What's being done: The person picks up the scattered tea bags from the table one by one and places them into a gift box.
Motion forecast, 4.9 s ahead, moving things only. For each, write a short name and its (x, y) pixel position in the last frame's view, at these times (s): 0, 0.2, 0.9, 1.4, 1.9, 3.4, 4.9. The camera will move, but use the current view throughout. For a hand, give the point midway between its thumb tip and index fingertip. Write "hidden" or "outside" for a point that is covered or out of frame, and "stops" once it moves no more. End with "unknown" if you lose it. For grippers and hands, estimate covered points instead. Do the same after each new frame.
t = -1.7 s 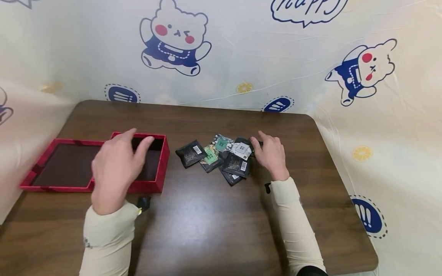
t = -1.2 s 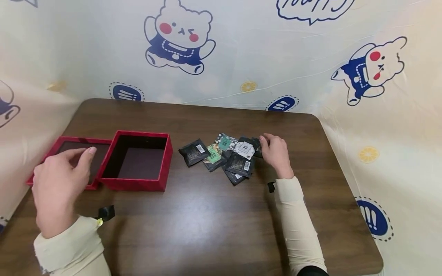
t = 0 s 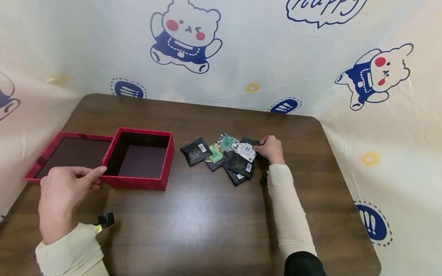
white-label tea bag: (247, 150) (247, 149) (249, 147) (258, 142) (245, 133) (166, 137) (142, 147)
right hand: (251, 147) (251, 148) (256, 146) (267, 141) (255, 133) (181, 132) (155, 137)

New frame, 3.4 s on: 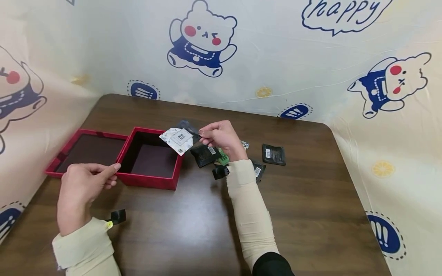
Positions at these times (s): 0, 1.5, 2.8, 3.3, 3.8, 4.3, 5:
white-label tea bag: (180, 138) (157, 146) (159, 156) (157, 160) (158, 164) (160, 168) (160, 168)
right hand: (194, 133) (169, 138) (158, 148) (156, 149) (158, 145) (178, 133) (194, 134)

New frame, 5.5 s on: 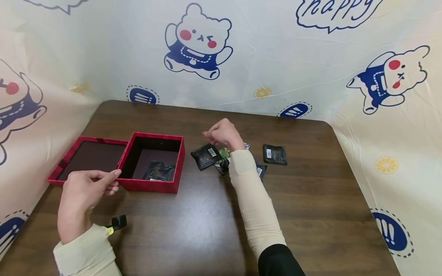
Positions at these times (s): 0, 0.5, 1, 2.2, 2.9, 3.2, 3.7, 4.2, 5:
black tea bag with barcode: (206, 156) (206, 156) (205, 157) (207, 148) (205, 138) (202, 135) (187, 137) (168, 148) (158, 162)
right hand: (198, 136) (205, 141) (204, 144) (211, 137) (207, 125) (205, 122) (189, 124) (170, 132) (157, 146)

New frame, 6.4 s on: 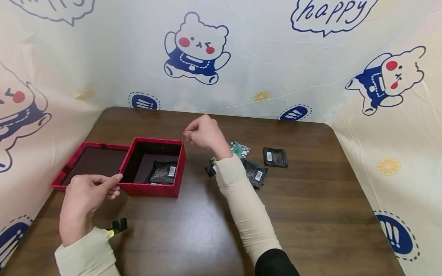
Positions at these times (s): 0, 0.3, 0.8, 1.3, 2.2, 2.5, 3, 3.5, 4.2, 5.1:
green and yellow tea bag: (220, 163) (220, 163) (220, 163) (220, 163) (222, 165) (222, 164) (214, 158) (212, 149) (199, 144) (170, 147)
right hand: (177, 135) (192, 135) (205, 136) (215, 143) (217, 152) (218, 151) (220, 148) (220, 140) (207, 133) (176, 135)

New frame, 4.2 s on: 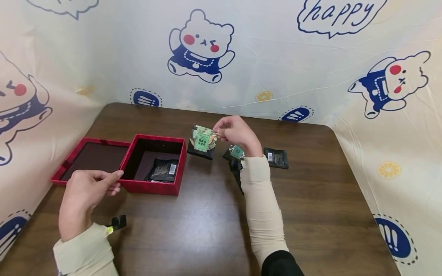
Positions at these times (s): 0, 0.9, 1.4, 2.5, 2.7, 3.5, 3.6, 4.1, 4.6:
green and yellow tea bag: (202, 143) (174, 145) (161, 150) (156, 162) (158, 163) (161, 170) stops
right hand: (210, 132) (179, 133) (162, 139) (158, 151) (161, 150) (162, 144) (167, 141) (192, 136) (206, 137)

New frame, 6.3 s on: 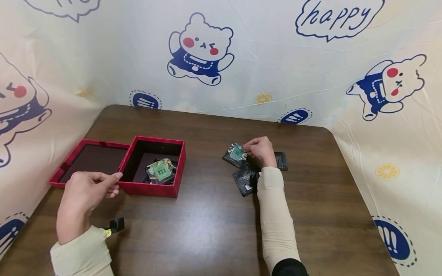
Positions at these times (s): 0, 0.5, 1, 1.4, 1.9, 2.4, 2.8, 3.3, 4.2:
teal patterned tea bag: (235, 155) (235, 155) (233, 154) (234, 153) (231, 150) (226, 143) (221, 144) (212, 142) (196, 144)
right hand: (239, 147) (241, 150) (240, 151) (241, 149) (242, 144) (238, 138) (234, 137) (228, 135) (208, 134)

